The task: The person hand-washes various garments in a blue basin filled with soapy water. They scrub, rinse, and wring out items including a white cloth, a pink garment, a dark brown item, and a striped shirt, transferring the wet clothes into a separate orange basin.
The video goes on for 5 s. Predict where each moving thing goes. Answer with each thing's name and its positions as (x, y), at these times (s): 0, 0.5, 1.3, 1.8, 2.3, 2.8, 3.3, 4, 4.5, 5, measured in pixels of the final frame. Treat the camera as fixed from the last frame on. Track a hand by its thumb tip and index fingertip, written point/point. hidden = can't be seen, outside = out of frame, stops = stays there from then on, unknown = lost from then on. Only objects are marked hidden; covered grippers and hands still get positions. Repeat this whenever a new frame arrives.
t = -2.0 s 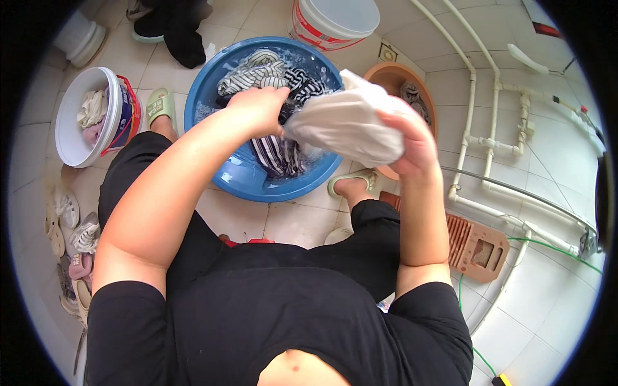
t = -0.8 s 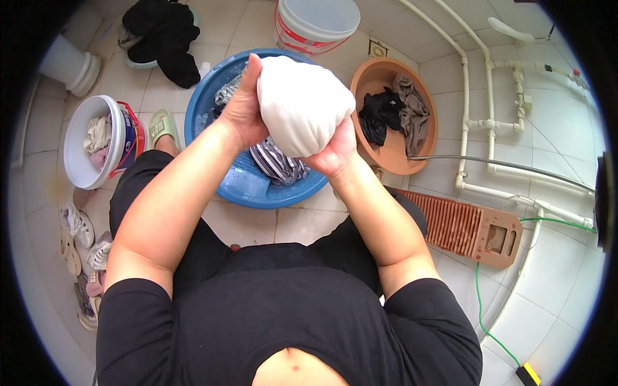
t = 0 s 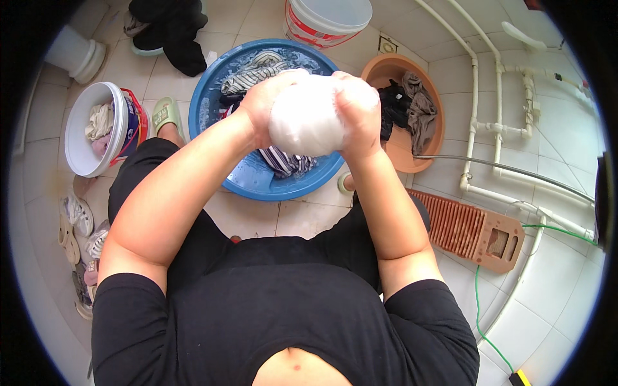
white cloth: (309, 116) (289, 135) (390, 90) stops
purple and white striped garment: (288, 161) (288, 161) (281, 147) (317, 140) (314, 131) (310, 142) (324, 131) (314, 137) (310, 158) (312, 131)
left hand: (300, 75)/(316, 81) (300, 94)/(309, 104) (280, 56)/(289, 61) (296, 55)/(301, 64) (302, 65)/(304, 70) (299, 74)/(302, 77) (303, 65)/(304, 70) (302, 72)/(302, 74) (301, 79)/(302, 79) (300, 68)/(300, 71)
right hand: (333, 93)/(324, 91) (300, 127)/(310, 122) (303, 156)/(304, 137) (342, 131)/(342, 131) (335, 127)/(340, 121) (307, 150)/(309, 145) (361, 115)/(353, 115) (332, 131)/(341, 118) (304, 136)/(311, 132) (329, 114)/(327, 117)

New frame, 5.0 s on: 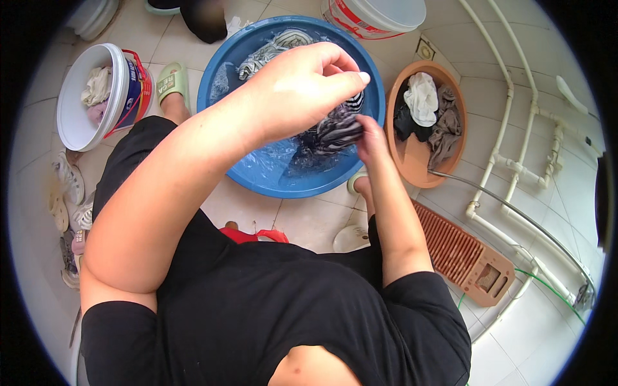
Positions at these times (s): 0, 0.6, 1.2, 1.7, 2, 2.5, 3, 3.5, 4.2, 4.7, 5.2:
purple and white striped garment: (335, 130) (343, 133) (326, 139) (473, 350) (492, 319) (472, 233) (430, 252) (409, 291) (473, 152) (418, 117) (418, 117)
navy and white garment with red trim: (247, 87) (247, 87) (247, 87) (247, 87) (247, 87) (247, 87) (247, 87) (247, 87) (247, 87) (298, 135) (348, 164)
left hand: (360, 80)/(354, 79) (353, 83)/(349, 81) (357, 89)/(350, 83) (317, 150)/(326, 79) (354, 97)/(356, 81) (382, 106)/(391, 68) (368, 70)/(379, 88) (362, 105)/(369, 128) (375, 88)/(362, 77) (355, 91)/(347, 83) (367, 86)/(358, 79)
right hand: (357, 116)/(354, 118) (376, 128)/(378, 117) (326, 144)/(334, 133) (487, 157)/(473, 133) (484, 156)/(465, 129) (446, 114)/(401, 88) (406, 118)/(397, 106) (358, 168)/(374, 163) (473, 146)/(465, 129) (309, 157)/(314, 131) (395, 125)/(390, 118)

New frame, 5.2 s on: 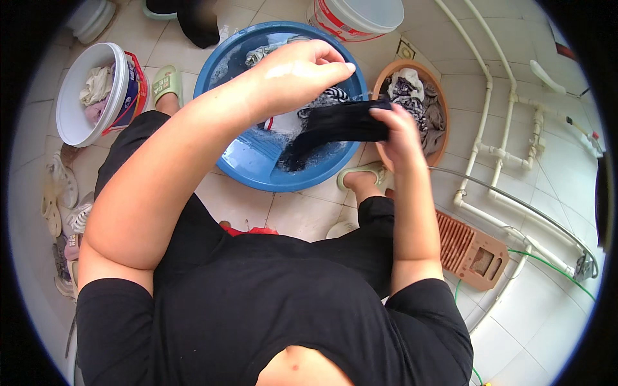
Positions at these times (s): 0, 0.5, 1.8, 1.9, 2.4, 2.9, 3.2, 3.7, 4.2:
navy and white garment with red trim: (338, 124) (377, 117) (331, 111) (388, 126) (311, 135) (319, 133) (321, 130) (474, 141) (372, 77)
left hand: (350, 70)/(343, 68) (345, 70)/(338, 68) (342, 54)/(337, 54) (345, 54)/(336, 53) (341, 69)/(335, 64) (338, 74)/(332, 66) (337, 77)/(327, 54) (326, 119)/(332, 64) (357, 76)/(369, 62)
right hand: (377, 112)/(373, 107) (448, 133)/(438, 113) (469, 110)/(471, 120) (554, 160)/(543, 176) (316, 130)/(322, 118) (321, 137)/(323, 130) (356, 125)/(349, 116) (558, 208)/(562, 144) (376, 96)/(340, 94)

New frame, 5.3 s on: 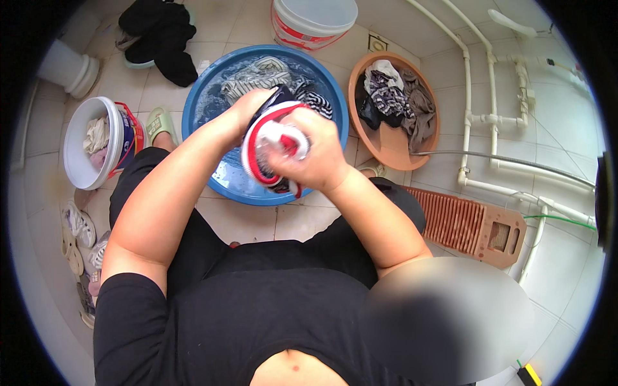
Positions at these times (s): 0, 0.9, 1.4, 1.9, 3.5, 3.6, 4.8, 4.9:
navy and white garment with red trim: (273, 143) (346, 106) (385, 84) stops
black and white striped garment: (315, 104) (315, 104) (315, 104) (293, 108) (288, 108) (288, 103) (301, 88) (241, 90)
left hand: (283, 107)/(291, 110) (287, 79)/(274, 87) (215, 41)/(235, 41) (217, 50)/(242, 53) (234, 51)/(258, 55) (235, 50)/(258, 56) (218, 43)/(243, 48) (219, 45)/(244, 50)
right hand: (268, 153)/(277, 131) (391, 105)/(368, 92) (375, 93)/(372, 93) (299, 145)/(296, 140) (308, 145)/(298, 132) (311, 142)/(302, 128) (391, 81)/(393, 76) (340, 102)/(342, 94)

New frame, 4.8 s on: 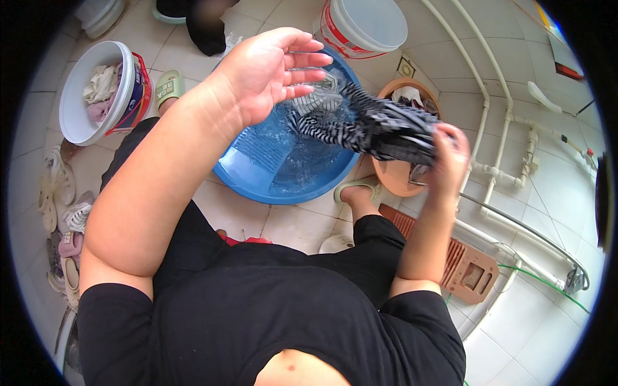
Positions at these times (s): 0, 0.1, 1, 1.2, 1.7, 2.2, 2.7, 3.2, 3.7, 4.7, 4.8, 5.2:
black and white striped garment: (381, 125) (347, 126) (315, 134) (316, 141) (433, 140) (320, 123) (319, 133) (444, 148) (329, 93) (296, 101) (292, 87) (314, 116)
left hand: (302, 33)/(321, 48) (301, 35)/(321, 50) (316, 57)/(333, 73) (325, 48)/(341, 62) (315, 40)/(332, 56) (309, 36)/(327, 51) (323, 40)/(335, 55) (315, 133)/(320, 79) (350, 73)/(366, 75) (322, 51)/(341, 42) (313, 37)/(339, 38) (326, 81)/(344, 91)
right hand: (437, 130)/(439, 125) (375, 126)/(378, 118) (304, 171)/(306, 165) (322, 155)/(324, 148) (513, 201)/(524, 181) (311, 157)/(320, 139) (313, 153)/(310, 150) (529, 241)/(526, 178) (366, 137)/(350, 141) (359, 122)/(332, 110) (373, 122)/(326, 108) (400, 115)/(384, 109)

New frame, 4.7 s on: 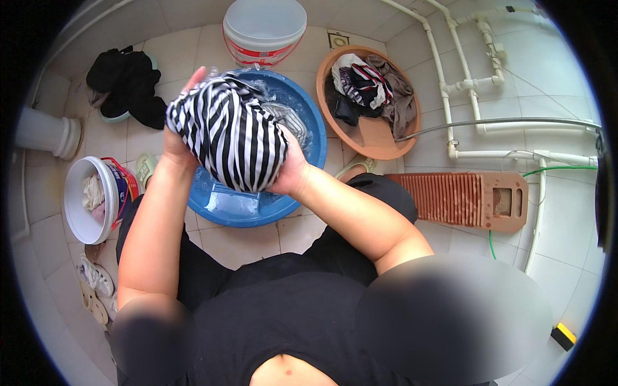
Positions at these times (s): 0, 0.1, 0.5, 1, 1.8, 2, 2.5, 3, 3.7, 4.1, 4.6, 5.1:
black and white striped garment: (230, 130) (220, 123) (253, 133) (243, 172) (400, 81) (398, 88) stops
grey and white thin-striped garment: (288, 121) (288, 121) (288, 121) (288, 121) (288, 121) (288, 121) (288, 121) (288, 121) (274, 125) (260, 136) (202, 116) (251, 124)
left hand: (193, 93)/(212, 71) (179, 89)/(199, 73) (217, 108)/(236, 105) (249, 151)/(257, 148) (265, 130)/(259, 113) (269, 130)/(266, 121) (299, 133)/(294, 126) (230, 90)/(232, 84) (188, 96)/(195, 91) (186, 92)/(195, 86) (183, 92)/(193, 86) (205, 98)/(208, 95)
right hand: (266, 119)/(234, 125) (282, 111)/(237, 125) (285, 92)/(272, 95) (233, 179)/(227, 164) (438, 89)/(427, 82) (498, 80)/(496, 75) unknown

